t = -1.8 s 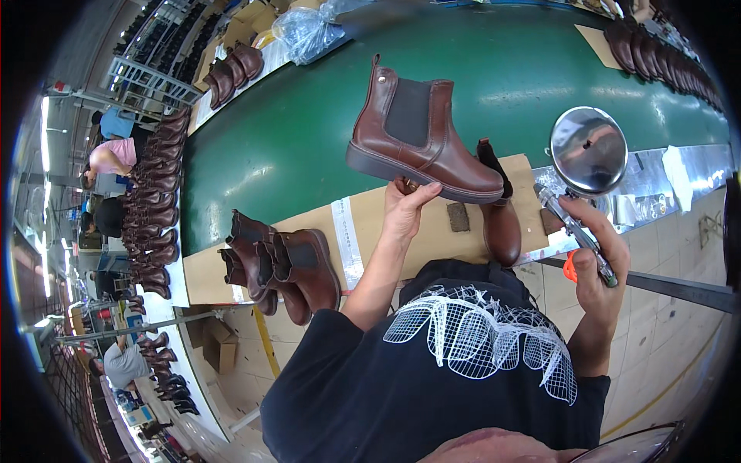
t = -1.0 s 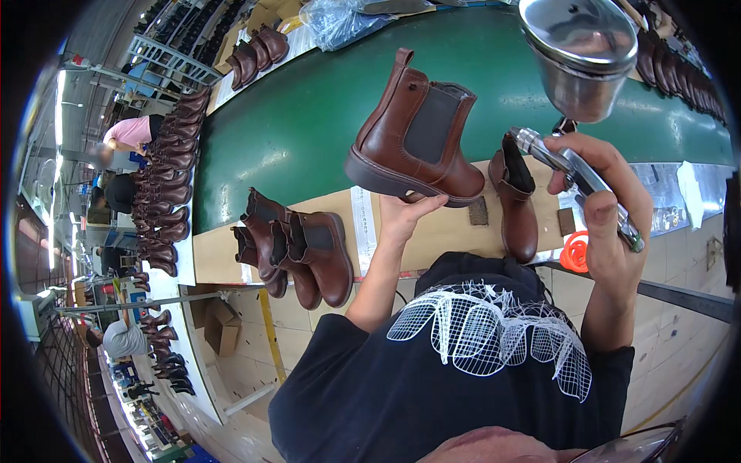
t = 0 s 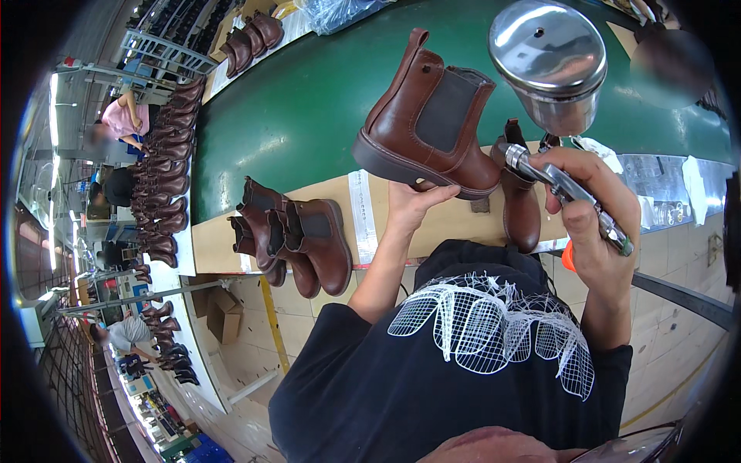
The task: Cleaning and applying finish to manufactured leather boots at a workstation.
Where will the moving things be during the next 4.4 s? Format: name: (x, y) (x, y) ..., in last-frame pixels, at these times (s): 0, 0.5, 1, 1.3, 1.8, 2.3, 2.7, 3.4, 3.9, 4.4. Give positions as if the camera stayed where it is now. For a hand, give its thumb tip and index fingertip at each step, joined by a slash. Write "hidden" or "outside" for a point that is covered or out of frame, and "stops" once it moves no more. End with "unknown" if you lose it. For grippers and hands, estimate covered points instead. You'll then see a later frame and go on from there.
brown leather ankle boot: (428, 130) (422, 128) (421, 130) (428, 133) (430, 140) (432, 141) (434, 146) (440, 160) (430, 155) (436, 156)
metal spray gun with cup: (558, 171) (535, 201) (537, 196) (549, 185) (575, 170) (592, 158) (595, 149) (624, 205) (615, 196) (620, 198)
left hand: (457, 190)/(438, 153) (454, 190)/(438, 155) (451, 191)/(434, 153) (451, 196)/(435, 156) (452, 202)/(435, 157) (450, 204)/(435, 159) (434, 196)/(424, 159) (416, 184)/(431, 169) (441, 206)/(428, 172) (443, 207)/(434, 177)
right hand: (558, 210)/(546, 165) (525, 249)/(531, 194) (524, 230)/(530, 191) (541, 209)/(542, 182) (567, 190)/(561, 165) (588, 166)/(577, 149) (599, 158)/(587, 147) (616, 209)/(622, 199) (606, 207)/(613, 200) (611, 206)/(617, 199)

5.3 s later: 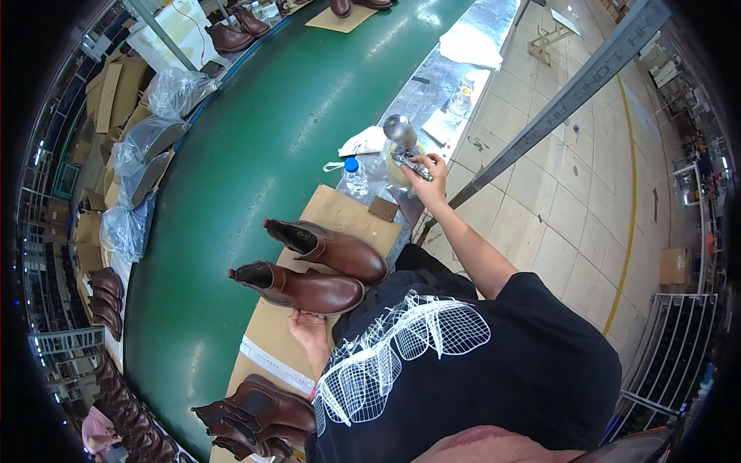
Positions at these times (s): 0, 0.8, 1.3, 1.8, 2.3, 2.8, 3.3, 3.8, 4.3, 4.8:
brown leather ankle boot: (301, 289) (297, 310) (304, 309) (294, 314) (295, 315) (296, 307) (304, 308) (306, 307) (303, 311) (262, 318)
brown leather ankle boot: (332, 250) (332, 250) (332, 250) (332, 250) (323, 258) (302, 277) (315, 275) (318, 277) (318, 280) (293, 301)
left hand: (294, 312)/(299, 297) (281, 323)/(288, 312) (286, 321)/(293, 317) (261, 335)/(251, 327) (291, 322)/(281, 317) (291, 307)/(283, 302) (287, 308)/(281, 307) (287, 309)/(281, 309) (276, 335)/(259, 335) (240, 418)/(247, 363)
right hand: (403, 170)/(413, 160) (406, 178)/(416, 164) (416, 188)/(437, 162) (323, 257)/(303, 241) (310, 258)/(307, 255) (280, 261)/(272, 259) (282, 284)/(264, 301) (280, 292)/(279, 290) (281, 290)/(281, 287) (273, 281)/(272, 277)

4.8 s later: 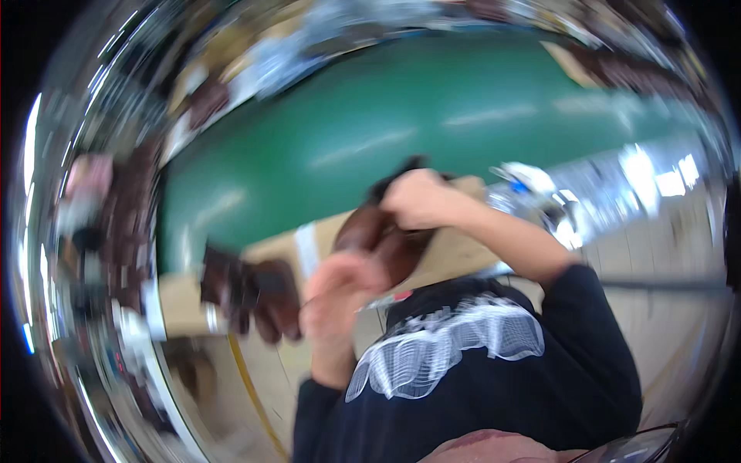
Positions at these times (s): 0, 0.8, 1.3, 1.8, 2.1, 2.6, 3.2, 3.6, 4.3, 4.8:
brown leather ankle boot: (361, 231) (402, 244) (394, 249) (397, 253) (392, 251) (394, 251) (394, 251) (393, 251) (392, 251) (412, 278)
brown leather ankle boot: (403, 243) (388, 208) (383, 214) (384, 217) (381, 214) (383, 214) (378, 215) (380, 214) (382, 214) (437, 235)
left hand: (311, 302)/(361, 261) (350, 245)/(615, 401) (296, 330)/(508, 307) (306, 271)/(310, 266) (321, 273)/(328, 271) (323, 272)/(329, 271) (324, 274)/(330, 272) (326, 274)/(333, 272) (325, 274)/(332, 272) (331, 271)/(339, 271)
right hand: (403, 215)/(403, 211) (422, 213)/(416, 205) (416, 218)/(414, 213) (414, 229)/(412, 223) (410, 229)/(409, 224) (409, 227)/(407, 223) (410, 226)/(408, 222) (411, 226)/(409, 220) (410, 229)/(410, 226) (470, 293)/(471, 286)

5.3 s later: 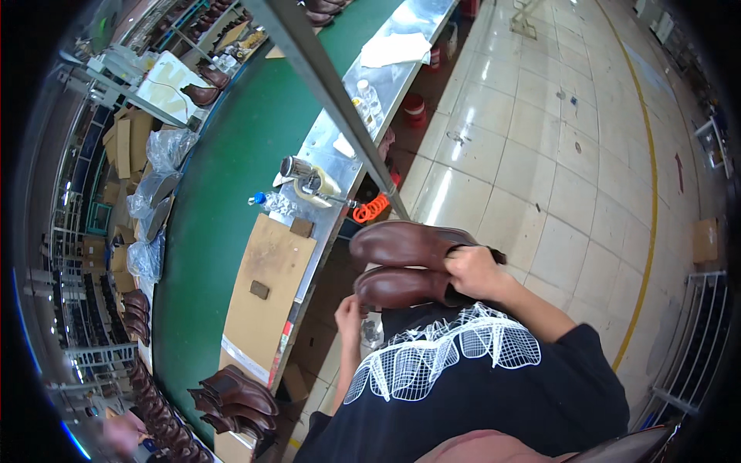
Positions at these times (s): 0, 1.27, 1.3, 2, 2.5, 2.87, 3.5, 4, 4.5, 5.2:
brown leather ankle boot: (405, 287) (400, 42) (391, 41) (279, 56) stops
brown leather ankle boot: (408, 244) (380, 25) (369, 26) (291, 42) stops
brown leather ankle boot: (292, 32) (292, 32) (292, 32) (292, 32) (292, 32) (295, 31) outside (302, 20) (287, 7) outside
left hand: (356, 299)/(361, 297) (354, 74)/(242, 86) (355, 69)/(243, 82) (325, 258)/(299, 269) (337, 343)/(314, 294) (322, 322)/(301, 282) (275, 291)/(266, 270) (263, 267)/(255, 262) (320, 289)/(299, 292) (414, 239)/(398, 234)
right hand: (452, 278)/(453, 271) (418, 11)/(415, 9) (402, 9)/(400, 7) (273, 44)/(275, 44) (278, 25)/(268, 29) (296, 23)/(286, 24) outside (287, 20)/(283, 20) (291, 25)/(289, 24) (413, 94)/(404, 101)

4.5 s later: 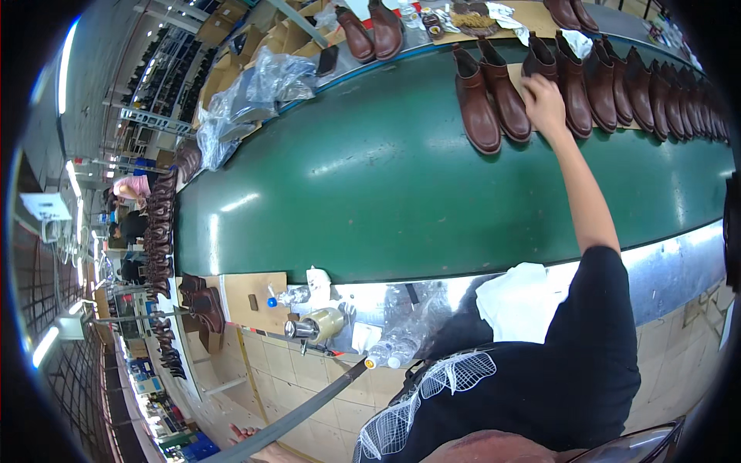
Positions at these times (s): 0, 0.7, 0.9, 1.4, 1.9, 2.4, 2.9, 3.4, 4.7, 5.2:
brown leather ankle boot: (540, 72) (405, 406) hidden hidden hidden hidden hidden hidden hidden hidden
brown leather ankle boot: (207, 308) (207, 308) (207, 308) (207, 308) (207, 308) (207, 308) (209, 315) (223, 310) (210, 285) (208, 285)
brown leather ankle boot: hidden (203, 315) (203, 315) (203, 315) (203, 315) (203, 315) (199, 309) (211, 304) stops
brown leather ankle boot: hidden hidden (192, 298) (192, 298) (192, 298) (192, 298) (195, 297) (203, 305) (184, 313) (184, 313)
left hand: (226, 437)/(226, 419) (288, 434)/(289, 425) (327, 444)/(329, 437) (329, 445)/(330, 441) (260, 399)/(263, 394) (208, 336)/(211, 333) (202, 308)/(206, 306) (215, 319)/(214, 321) (216, 309)/(216, 290) (219, 308)/(215, 292)
right hand: (523, 90)/(522, 83) (381, 427)/(373, 420) (370, 442)/(365, 433) (309, 425)/(307, 418) (244, 369)/(238, 362) (196, 320)/(185, 310) (200, 306)/(204, 304) (219, 299)/(209, 288) (212, 298)/(218, 275) (209, 300)/(215, 278)

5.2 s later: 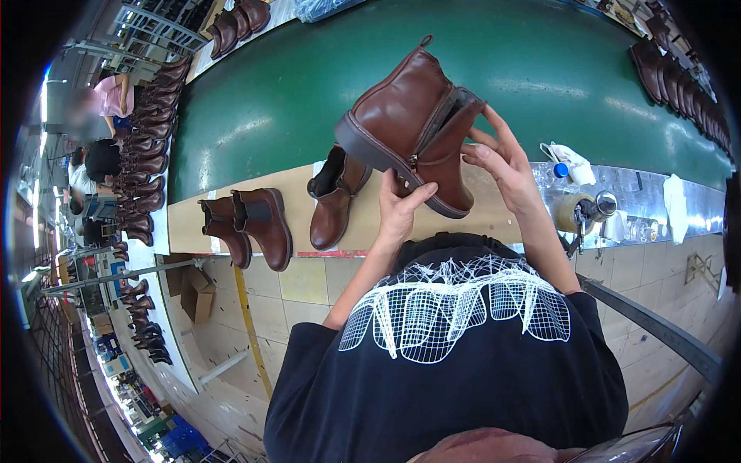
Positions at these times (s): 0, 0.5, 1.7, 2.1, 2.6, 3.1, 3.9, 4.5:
brown leather ankle boot: (412, 133) (410, 127) (408, 166) (412, 170) (412, 178) (410, 183) (404, 191) (407, 202)
left hand: (437, 187)/(413, 154) (402, 169)/(398, 142) (395, 175)/(431, 157) (398, 180)/(437, 169) (391, 193)/(434, 191) (394, 202)/(434, 209) (394, 215)/(426, 214) (392, 206)/(429, 208)
right hand: (481, 147)/(482, 108) (482, 147)/(478, 104) (475, 161)/(471, 117) (471, 151)/(471, 114) (497, 144)/(510, 109) (460, 174)/(461, 137) (460, 172)/(457, 149) (461, 172)/(452, 152)

